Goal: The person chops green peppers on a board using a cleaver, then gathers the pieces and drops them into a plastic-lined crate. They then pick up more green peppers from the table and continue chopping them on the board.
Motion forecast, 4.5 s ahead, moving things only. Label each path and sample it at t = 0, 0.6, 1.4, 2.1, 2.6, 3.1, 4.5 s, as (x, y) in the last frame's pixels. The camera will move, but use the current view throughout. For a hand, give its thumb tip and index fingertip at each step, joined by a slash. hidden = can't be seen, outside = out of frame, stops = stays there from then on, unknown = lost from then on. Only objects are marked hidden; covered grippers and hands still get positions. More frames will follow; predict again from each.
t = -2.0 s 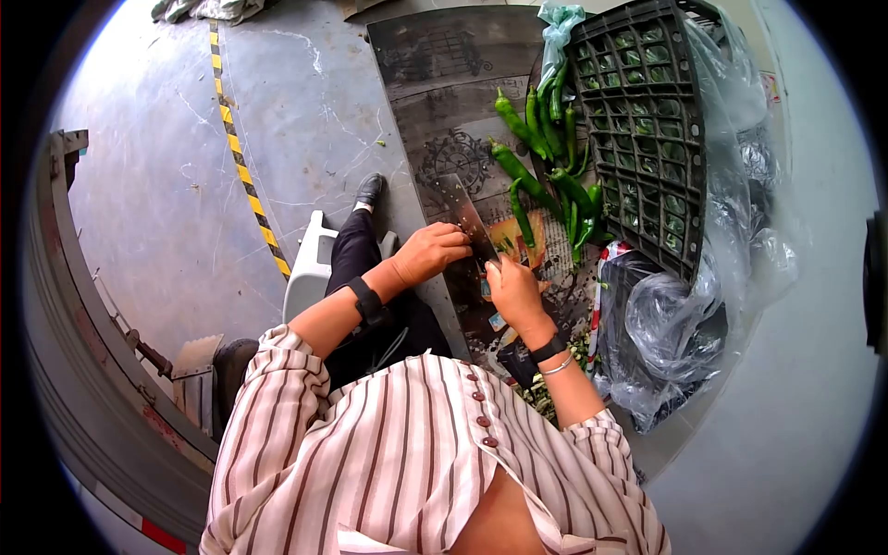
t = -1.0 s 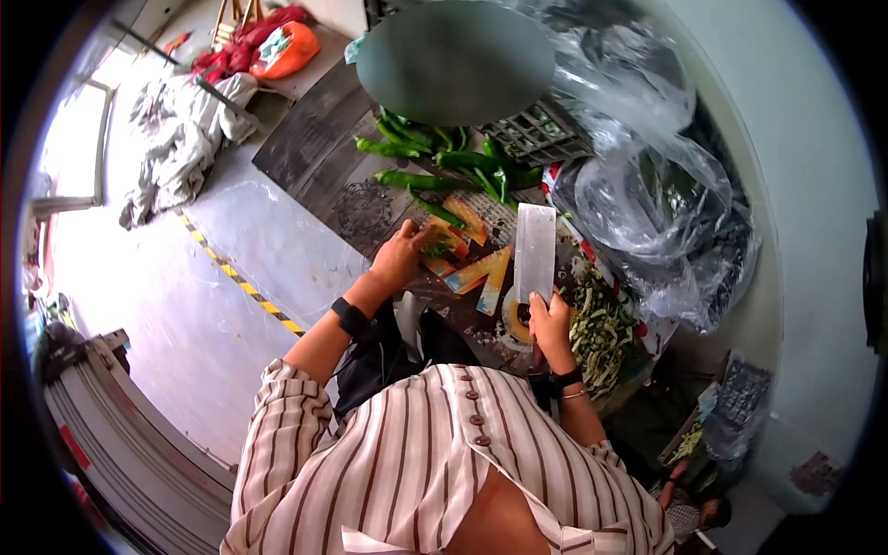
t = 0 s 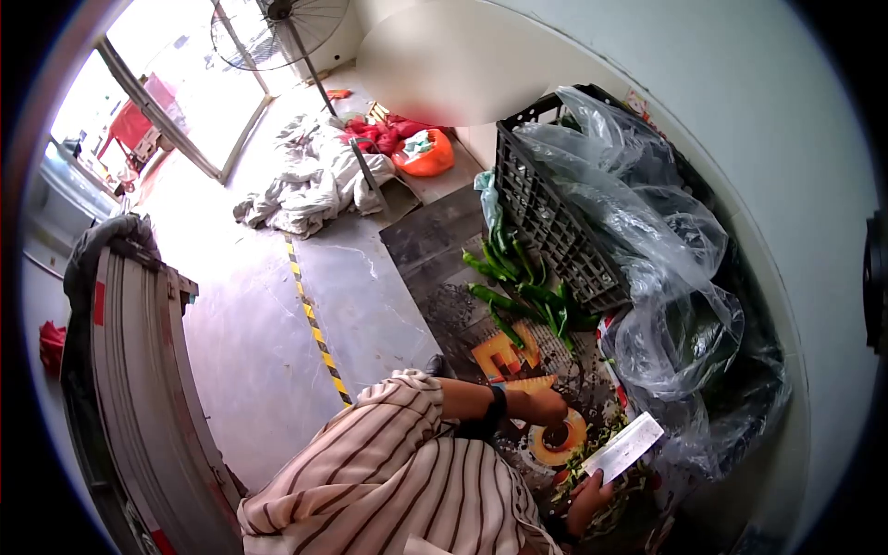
steel cleaver: (622, 450) (605, 423) outside outside outside (661, 523) (517, 337)
left hand: (555, 421)/(552, 417) (449, 353)/(470, 329) (452, 352)/(476, 335) (458, 354)/(478, 338) (467, 360)/(483, 341) (486, 353)/(507, 335) (497, 353)/(506, 340)
right hand: (602, 466)/(596, 465) (587, 453)/(581, 468) outside outside outside (664, 546)/(650, 547) (528, 365)/(534, 368)

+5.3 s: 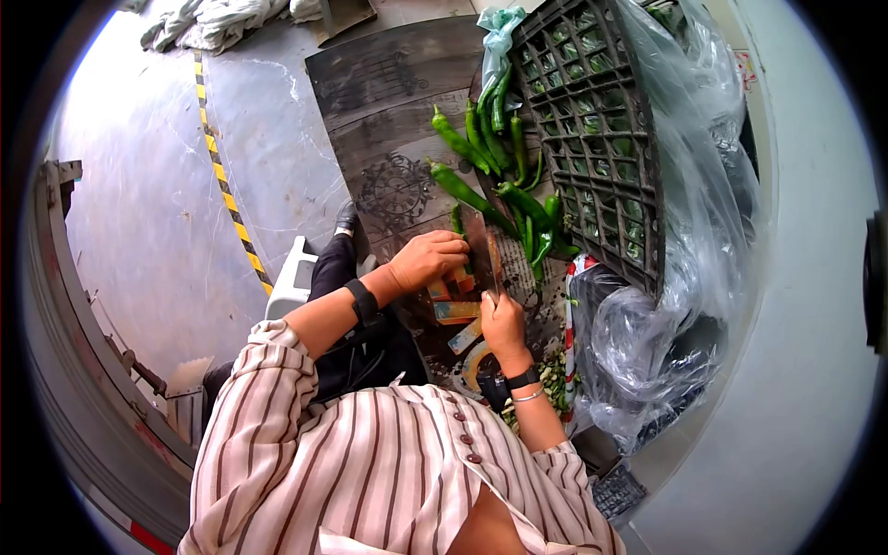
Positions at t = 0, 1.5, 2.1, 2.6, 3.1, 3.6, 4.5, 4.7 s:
steel cleaver: (480, 253) (467, 232) (459, 217) (499, 326) (514, 339) (498, 305) (479, 271) (473, 260)
long green pepper: (458, 225) (450, 221) (450, 219) (472, 231) (480, 250) (445, 235) (435, 226) (435, 224)
left hand: (451, 270)/(464, 258) (448, 269)/(458, 258) (450, 266)/(456, 259) (458, 259)/(472, 255) (473, 252)/(501, 246) (457, 261)/(472, 253) (444, 267)/(460, 255) (445, 268)/(459, 258)
right hand: (483, 292)/(487, 292) (476, 271)/(481, 269) (469, 248)/(475, 246) (505, 362)/(508, 362) (507, 372)/(510, 380) (494, 345)/(496, 351) (489, 314)/(491, 319) (485, 302)/(489, 304)

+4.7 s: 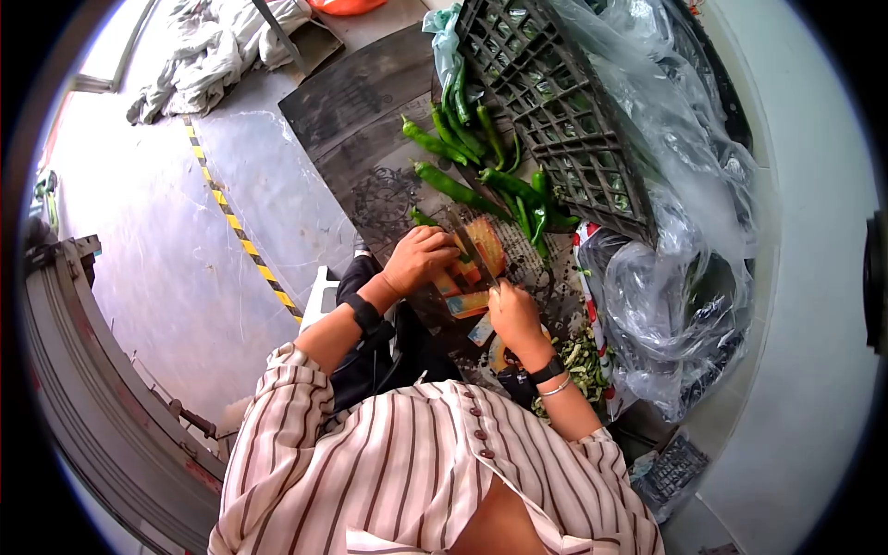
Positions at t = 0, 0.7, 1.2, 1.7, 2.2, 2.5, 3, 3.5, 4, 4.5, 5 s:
steel cleaver: (472, 250) (458, 233) (463, 241) (459, 235) (455, 231) (450, 231) (449, 228) (452, 227) (452, 228) (451, 249) (442, 244)
long green pepper: (427, 223) (426, 223) (428, 224) (426, 224) (427, 224) (425, 226) (442, 245) (443, 250) (443, 250) (450, 246) (456, 248)
left hand: (445, 262)/(456, 250) (445, 261)/(452, 252) (445, 263)/(449, 254) (445, 261)/(448, 253) (445, 260)/(446, 253) (444, 263)/(447, 254) (429, 244)/(440, 233) (427, 248)/(436, 241) (422, 256)/(430, 247) (424, 258)/(428, 250) (424, 256)/(424, 252)
right hand: (491, 288)/(496, 289) (476, 271)/(483, 276) (478, 276)/(484, 281) (474, 274)/(483, 281) (473, 269)/(484, 276) (465, 270)/(477, 279) (464, 268)/(474, 275) (463, 269)/(473, 277) (462, 269)/(473, 277) (467, 275)/(476, 277) (459, 271)/(466, 270)

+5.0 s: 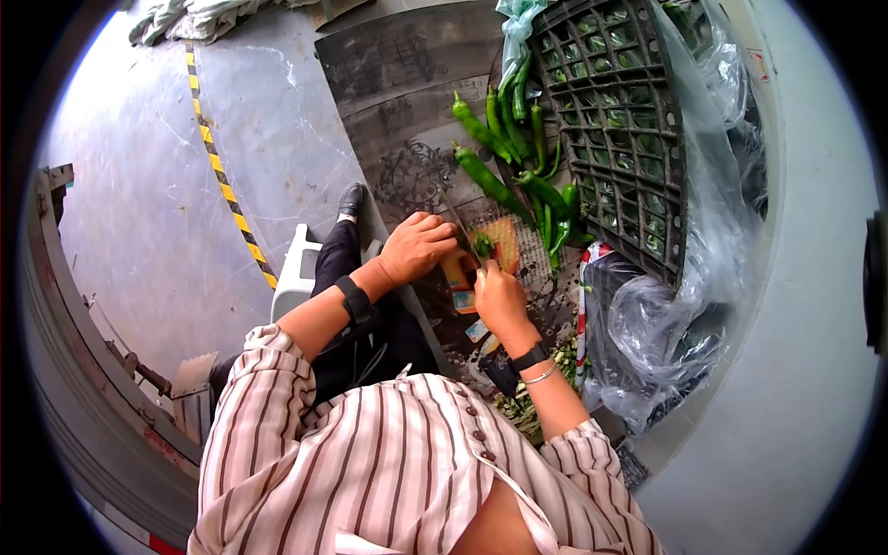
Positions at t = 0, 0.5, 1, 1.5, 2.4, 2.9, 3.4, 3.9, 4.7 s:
steel cleaver: (465, 237) (462, 232) (458, 224) (520, 223) (446, 229) (451, 228) (448, 223) (443, 218) (431, 198)
sliced pepper core piece: hidden hidden hidden hidden hidden hidden hidden (435, 242) (432, 223)
left hand: (445, 247)/(447, 243) (444, 250)/(448, 244) (442, 248)/(448, 242) (436, 246)/(450, 236) (427, 245)/(438, 236) stops
right hand: (478, 268)/(484, 269) (473, 266)/(479, 267) (467, 263)/(474, 265) (516, 275)/(517, 280) (469, 269)/(476, 268) (474, 270)/(480, 266) (470, 265)/(475, 268) (465, 262)/(470, 262) (449, 240)/(456, 242)

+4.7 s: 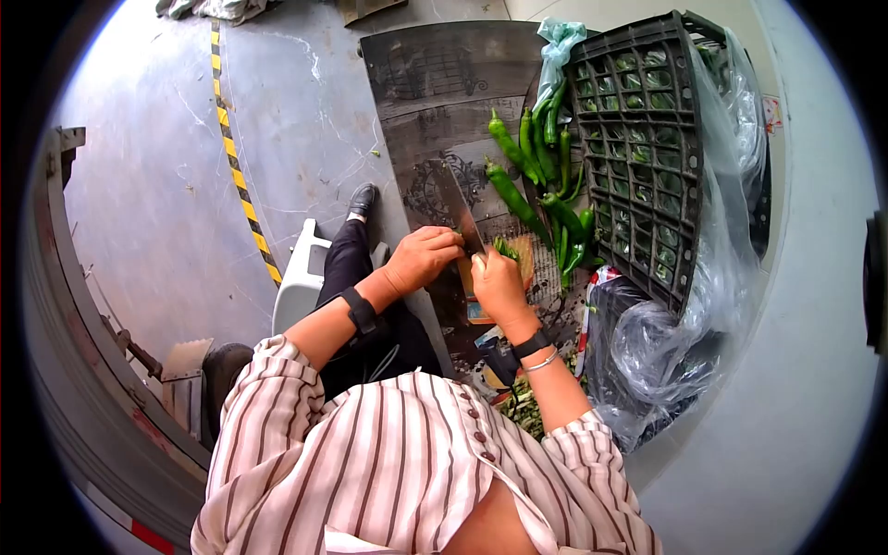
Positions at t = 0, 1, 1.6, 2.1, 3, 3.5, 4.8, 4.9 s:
steel cleaver: (459, 210) (505, 226) (457, 233) (448, 221) (443, 222) (429, 210) (536, 248) (551, 277)
long green pepper: (504, 250) (475, 245) (491, 252) (492, 251) (492, 251) (492, 251) (477, 246) (484, 247)
left hand: (450, 255)/(458, 250) (435, 259)/(455, 250) (441, 248)/(453, 240) (438, 248)/(446, 243) (436, 246)/(442, 242) (429, 250)/(440, 245) (438, 254)/(462, 216) (439, 246)/(470, 205)
right hand: (473, 252)/(478, 254) (508, 274)/(508, 282) (479, 277)/(482, 279) (464, 260)/(470, 265) (462, 262)/(468, 266) (454, 256)/(461, 258) (524, 295)/(523, 307) (532, 319)/(529, 329)

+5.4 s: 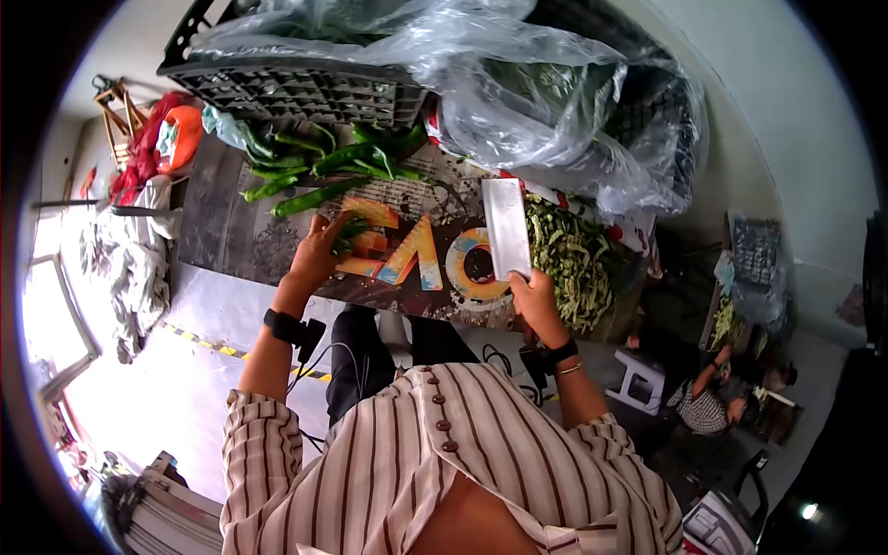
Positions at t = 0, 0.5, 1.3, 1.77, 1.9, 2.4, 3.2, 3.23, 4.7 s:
steel cleaver: (506, 232) (493, 250) (438, 247) (611, 230) (663, 187) (700, 120) (643, 115) (640, 111) (576, 228)
long green pepper: (350, 233) (408, 237) (424, 234) (601, 209) (646, 159) hidden hidden hidden hidden
clear plastic crate liner: (479, 69) (479, 69) (479, 69) (479, 69) (479, 69) outside (396, 2) (396, 4) (422, 21)
left hand: (340, 253)/(346, 207) (400, 256)/(409, 215) (421, 245)/(416, 220) (594, 213)/(618, 182) (642, 173)/(668, 136) (573, 145)/(572, 114) (530, 119)/(545, 104) (531, 119)/(546, 104) (441, 203)/(467, 170)
right hand: (509, 271)/(512, 283) (503, 282)/(508, 295) (458, 278)/(467, 287) (611, 277)/(609, 293) (658, 240)/(655, 253) (697, 167)/(700, 154) (674, 126)/(666, 125) (671, 123)/(664, 122) (611, 265)/(607, 262)

